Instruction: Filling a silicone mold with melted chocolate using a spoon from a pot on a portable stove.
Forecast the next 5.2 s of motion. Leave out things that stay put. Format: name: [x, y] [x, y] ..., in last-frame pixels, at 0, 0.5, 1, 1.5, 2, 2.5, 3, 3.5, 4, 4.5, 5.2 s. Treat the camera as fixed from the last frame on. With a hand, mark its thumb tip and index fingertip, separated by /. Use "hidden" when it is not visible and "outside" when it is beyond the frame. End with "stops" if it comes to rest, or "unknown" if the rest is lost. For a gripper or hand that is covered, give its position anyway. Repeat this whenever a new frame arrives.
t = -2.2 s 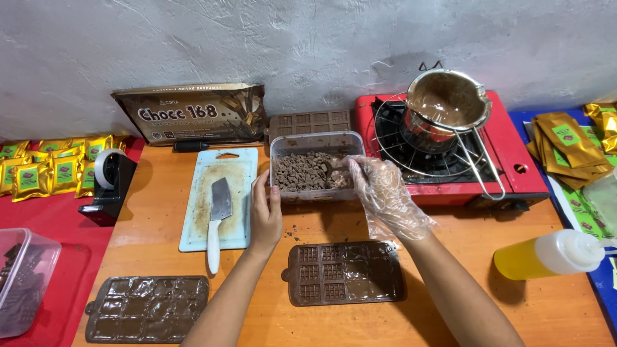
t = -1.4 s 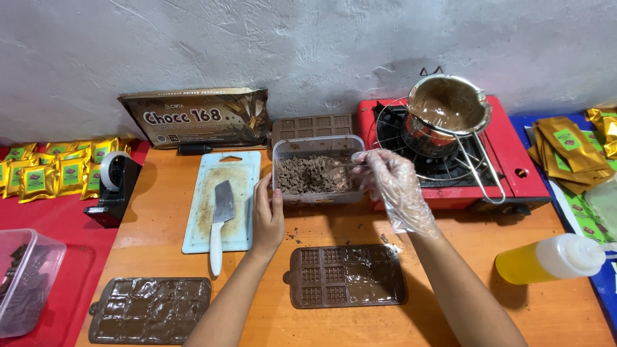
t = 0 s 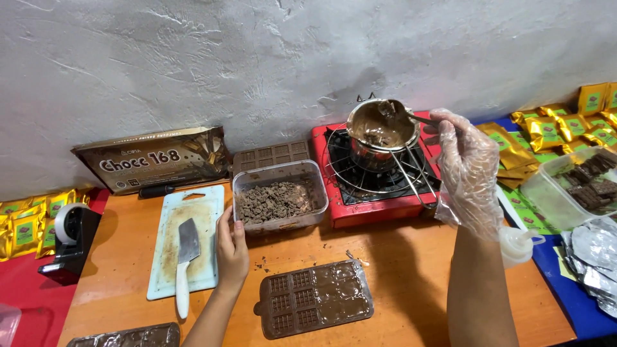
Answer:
metal spoon: [415, 117] [419, 119] [422, 109] [414, 121] [401, 122] [308, 188] [311, 189] [304, 197] [299, 197] [296, 183] [383, 134]
right hand: [445, 122]/[432, 115] [430, 125]/[425, 120] [444, 119]/[440, 116] [437, 122]/[428, 118] [453, 127]/[438, 121] [314, 186]/[307, 184] [316, 185]/[315, 188] [305, 192]/[299, 198] [304, 191]/[294, 196] [316, 183]/[305, 184] [425, 148]/[407, 144]

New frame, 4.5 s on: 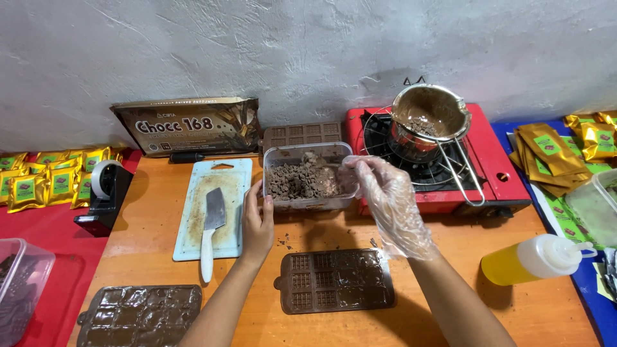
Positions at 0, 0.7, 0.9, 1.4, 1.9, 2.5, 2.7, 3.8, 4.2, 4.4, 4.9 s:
metal spoon: [335, 163] [446, 118] [493, 110] [466, 110] [466, 108] [478, 101] [480, 102] [493, 97] [350, 160] [341, 177] [345, 191]
left hand: [266, 198]/[262, 182] [268, 199]/[262, 182] [268, 198]/[261, 182] [268, 199]/[261, 182] [268, 199]/[262, 182] [268, 198]/[262, 182] [268, 198]/[261, 182] [269, 199]/[262, 182] [267, 205]/[261, 187] [269, 214]/[262, 191] [269, 215]/[262, 193]
right hand: [357, 165]/[344, 165] [495, 138]/[472, 131] [544, 117]/[520, 115] [508, 117]/[494, 109] [505, 117]/[491, 108] [508, 111]/[497, 107] [508, 111]/[498, 107] [539, 109]/[519, 105] [370, 162]/[366, 168] [347, 180]/[343, 177] [352, 188]/[347, 183]

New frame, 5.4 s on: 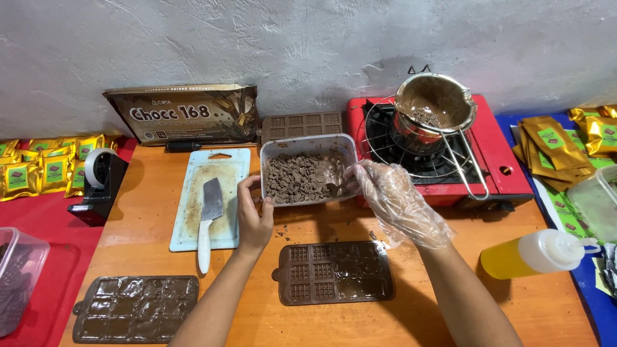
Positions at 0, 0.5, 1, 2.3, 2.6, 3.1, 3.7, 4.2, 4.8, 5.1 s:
metal spoon: [342, 184] [345, 179] [352, 152] [490, 96] [487, 97] [489, 95] [489, 91] [350, 164] [348, 171] [340, 177]
left hand: [269, 201]/[261, 180] [267, 189]/[263, 174] [266, 188]/[263, 173] [268, 189]/[262, 172] [268, 190]/[262, 172] [268, 190]/[262, 172] [269, 194]/[262, 177] [269, 200]/[262, 180] stops
right hand: [353, 169]/[343, 178] [361, 158]/[348, 170] [394, 135]/[378, 147] [525, 110]/[510, 93] [523, 106]/[508, 98] [518, 107]/[503, 99] [526, 105]/[507, 96] [363, 168]/[352, 158] [356, 169]/[352, 169] [347, 174]/[342, 175]

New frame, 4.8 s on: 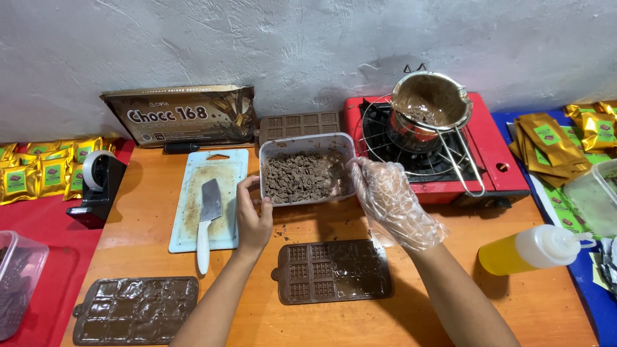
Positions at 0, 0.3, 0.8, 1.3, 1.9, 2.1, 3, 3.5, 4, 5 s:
metal spoon: [345, 170] [338, 176] [333, 178] [329, 171] [342, 164] [338, 168] [328, 169] [351, 145] [351, 145] [337, 170]
left hand: [267, 200]/[261, 179] [267, 199]/[260, 179] [266, 193]/[260, 177] [269, 191]/[260, 177] [270, 190]/[260, 176] [269, 191]/[260, 177] [270, 190]/[261, 175] [284, 194]/[262, 174] stops
right hand: [354, 168]/[350, 168] [345, 173]/[340, 174] [337, 175]/[326, 176] [340, 167]/[327, 169] [349, 164]/[343, 165] [341, 168]/[339, 166] [337, 170]/[334, 166] [370, 150]/[363, 148] [376, 151]/[370, 148] [340, 168]/[343, 165]

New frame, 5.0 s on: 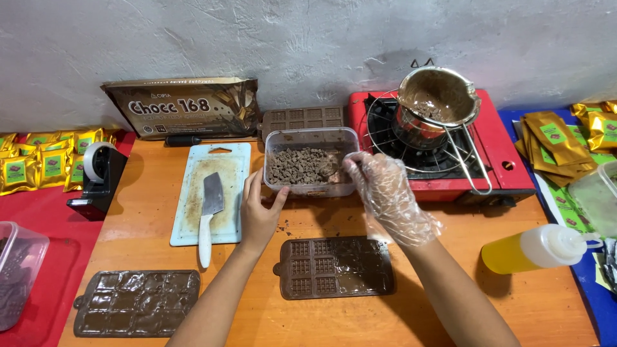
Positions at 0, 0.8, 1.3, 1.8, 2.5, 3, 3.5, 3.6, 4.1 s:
metal spoon: [342, 166] [342, 167] [351, 148] [507, 87] [486, 93] [344, 151] [333, 161] stops
left hand: [286, 189]/[265, 167] [287, 188]/[264, 168] [286, 189]/[265, 168] [286, 190]/[264, 168] [283, 188]/[263, 169] [273, 183]/[263, 170] stops
right hand: [345, 164]/[348, 161] [348, 164]/[344, 161] [378, 140]/[378, 139] [539, 102]/[526, 90] [540, 106]/[523, 96] [356, 159]/[351, 152] [341, 167]/[335, 164] [340, 167]/[334, 165] [351, 160]/[342, 161]

